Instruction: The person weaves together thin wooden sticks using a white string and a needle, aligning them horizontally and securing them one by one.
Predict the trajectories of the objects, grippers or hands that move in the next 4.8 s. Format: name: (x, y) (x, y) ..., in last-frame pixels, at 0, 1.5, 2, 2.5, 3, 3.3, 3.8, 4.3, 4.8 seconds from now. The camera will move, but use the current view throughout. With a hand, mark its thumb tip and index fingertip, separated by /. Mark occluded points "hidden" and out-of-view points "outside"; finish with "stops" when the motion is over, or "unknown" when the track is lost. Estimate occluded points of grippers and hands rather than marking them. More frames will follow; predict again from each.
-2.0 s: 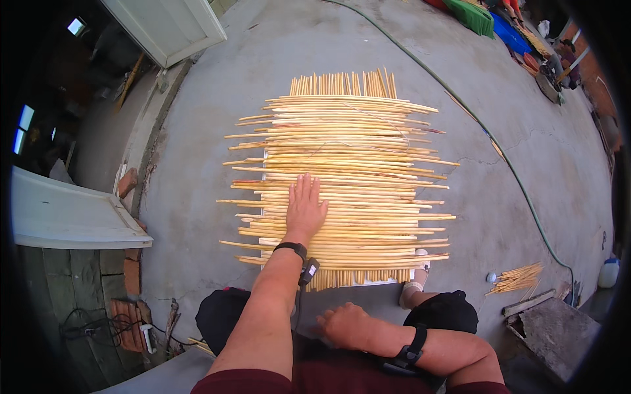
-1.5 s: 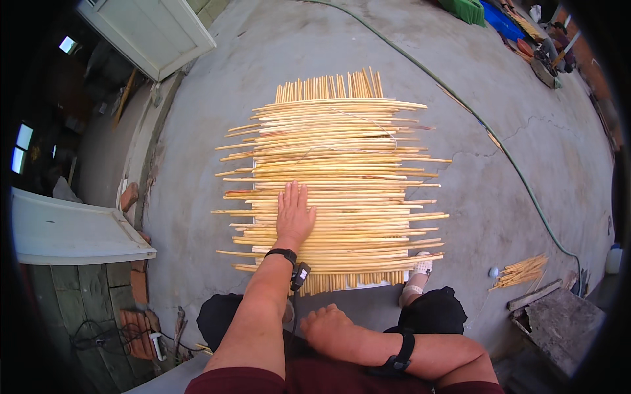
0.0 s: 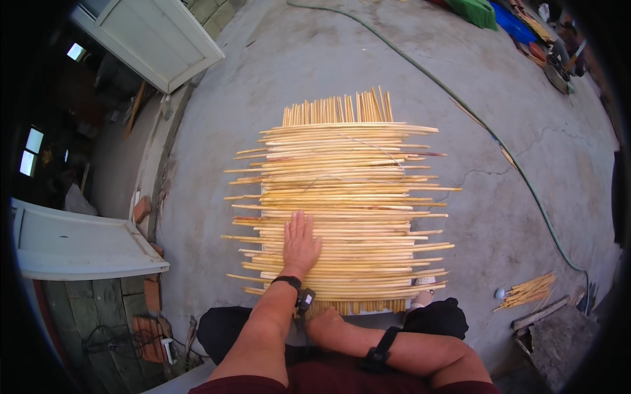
wide layer of loose wooden sticks: (335, 215) (335, 215) (335, 215) (335, 215) (335, 215) (341, 229) (344, 222) (340, 228) (341, 214)
right hand: (321, 336)/(317, 328) (318, 342)/(320, 337) (316, 344)/(315, 338) (322, 344)/(323, 339) (339, 357)/(335, 353) (339, 361)/(340, 352) (337, 364)/(328, 346) (342, 361)/(337, 351) (342, 358)/(340, 349)

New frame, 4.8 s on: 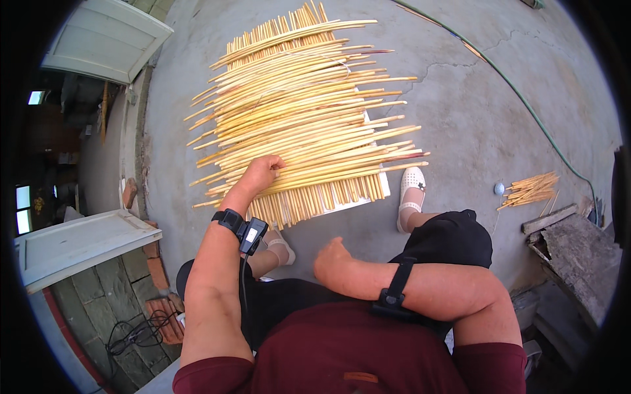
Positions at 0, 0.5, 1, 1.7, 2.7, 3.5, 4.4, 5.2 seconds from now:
wide layer of loose wooden sticks: (298, 123) (297, 122) (296, 122) (294, 129) (294, 128) (293, 132) stops
left hand: (278, 177)/(282, 171) (293, 190)/(298, 174) (297, 184)/(304, 167) (289, 184)/(294, 166) (290, 176)/(295, 157) (284, 178)/(293, 155) (305, 180)/(300, 147) (293, 173)/(295, 150)
right hand: (328, 273)/(325, 265) (327, 275)/(324, 266) (321, 273)/(324, 259) (322, 271)/(325, 259) (316, 278)/(325, 258) (310, 261)/(320, 240) (318, 270)/(327, 248) (297, 187)/(294, 176)

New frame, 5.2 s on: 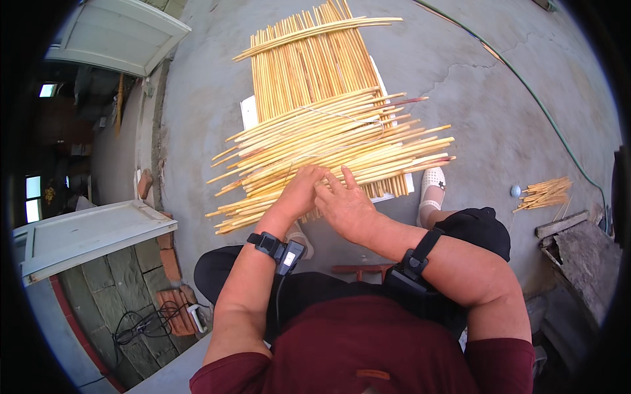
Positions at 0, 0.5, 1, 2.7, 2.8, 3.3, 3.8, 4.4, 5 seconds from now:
small bunch of long wooden sticks: (312, 32) (312, 32) (312, 32) (312, 32) (312, 32) (312, 32) (312, 32) (312, 32) (317, 45)
needle with white string: (291, 158) (285, 162) (292, 156) (270, 259) (271, 266) (289, 232) (282, 228) (324, 217) (386, 189)
left hand: (323, 195)/(326, 172) (288, 166)/(284, 164) (289, 160)/(288, 162) (336, 214)/(338, 163) (336, 213)/(338, 163) (339, 195)/(334, 158) (322, 173)/(306, 144) (278, 107)/(273, 84) (292, 56)/(294, 43)
right hand: (329, 214)/(326, 203) (347, 184)/(338, 167) (348, 188)/(334, 165) (278, 249)/(286, 248) (279, 257)/(287, 256) (297, 238)/(296, 241) (287, 225)/(291, 229) (331, 218)/(328, 225) (394, 189)/(391, 194)

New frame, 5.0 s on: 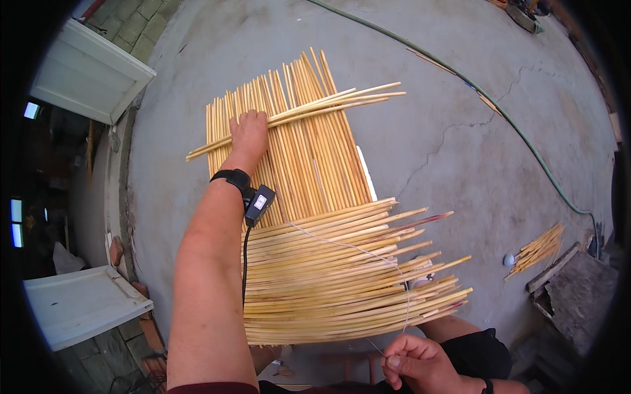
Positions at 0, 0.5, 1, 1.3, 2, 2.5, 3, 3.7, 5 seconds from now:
small bunch of long wooden sticks: (291, 116) (294, 186) (284, 213) (284, 211) (284, 211) (289, 209) (296, 199) (241, 149) (237, 247)
wide layer of loose wooden sticks: (320, 274) (320, 274) (320, 274) (320, 274) (306, 266) (314, 262) (313, 256) stops
needle with white string: (379, 350) (333, 347) (312, 288) (307, 281) (303, 277) (316, 283) stops
left hand: (260, 131)/(263, 113) (256, 199)/(258, 190) (246, 242)/(243, 217) (285, 350)/(286, 330) (305, 340)/(298, 300) (254, 265)/(250, 240) (263, 216)/(265, 209) (212, 221)/(203, 217) (242, 293)/(244, 287)
right hand: (389, 358)/(385, 363) (350, 368)/(347, 368) (320, 325)/(318, 321) (314, 298)/(314, 294) (312, 318)/(310, 302) (306, 352)/(302, 342) (309, 374)/(305, 366) (312, 361)/(314, 353) unknown

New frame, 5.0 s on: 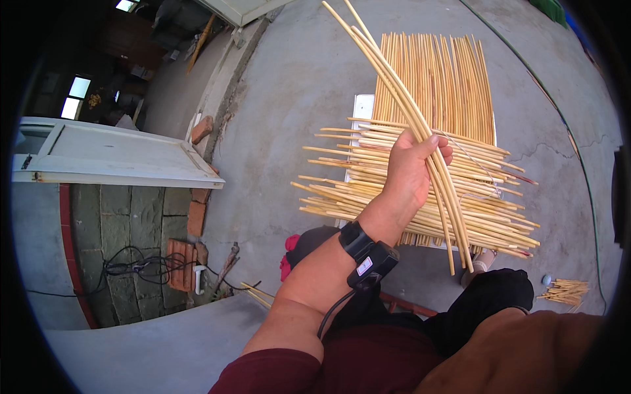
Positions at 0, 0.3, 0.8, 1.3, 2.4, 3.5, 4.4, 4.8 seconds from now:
small bunch of long wooden sticks: (414, 120) (424, 123) (423, 122) (423, 119) (414, 136) (431, 136) (479, 176) (460, 115)
left hand: (435, 136)/(436, 134) (438, 135)/(439, 133) (432, 129)/(437, 129) (433, 129)/(437, 129) (428, 136)/(431, 133) (442, 141)/(444, 138) (478, 203)/(485, 195) (452, 148)/(457, 140)

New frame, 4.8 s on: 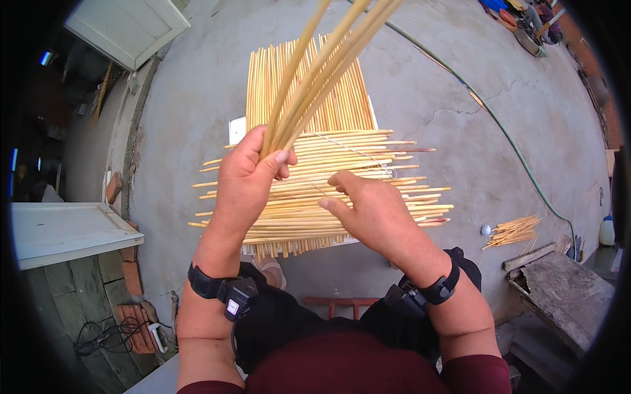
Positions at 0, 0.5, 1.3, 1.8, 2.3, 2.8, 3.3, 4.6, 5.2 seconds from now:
small bunch of long wooden sticks: (296, 113) (296, 119) (300, 108) (300, 108) (300, 108) (300, 108) (296, 112) (301, 130) (303, 127)
wide layer of loose wooden sticks: (315, 187) (315, 187) (315, 187) (315, 187) (315, 187) (315, 187) (311, 191) (313, 208) (316, 205)
white board topped with a row of sticks: (308, 140) (308, 140) (308, 140) (307, 141) (310, 144) (308, 144) (304, 144) (307, 158) (310, 157)
left hand: (287, 150)/(293, 139) (279, 123)/(281, 118) (283, 264)/(282, 259) (245, 245)/(239, 245) (246, 249)/(245, 252) (246, 251)/(246, 254) (254, 251)/(256, 250) (261, 275)/(261, 274) (247, 271)/(235, 271)
right hand: (325, 205)/(338, 191) (330, 280)/(329, 273) (369, 278)/(367, 276) (388, 230)/(389, 229) (386, 232)/(386, 226) (383, 236)/(381, 234) (384, 232)/(381, 232) (384, 268)/(390, 271) (373, 246)/(371, 245)

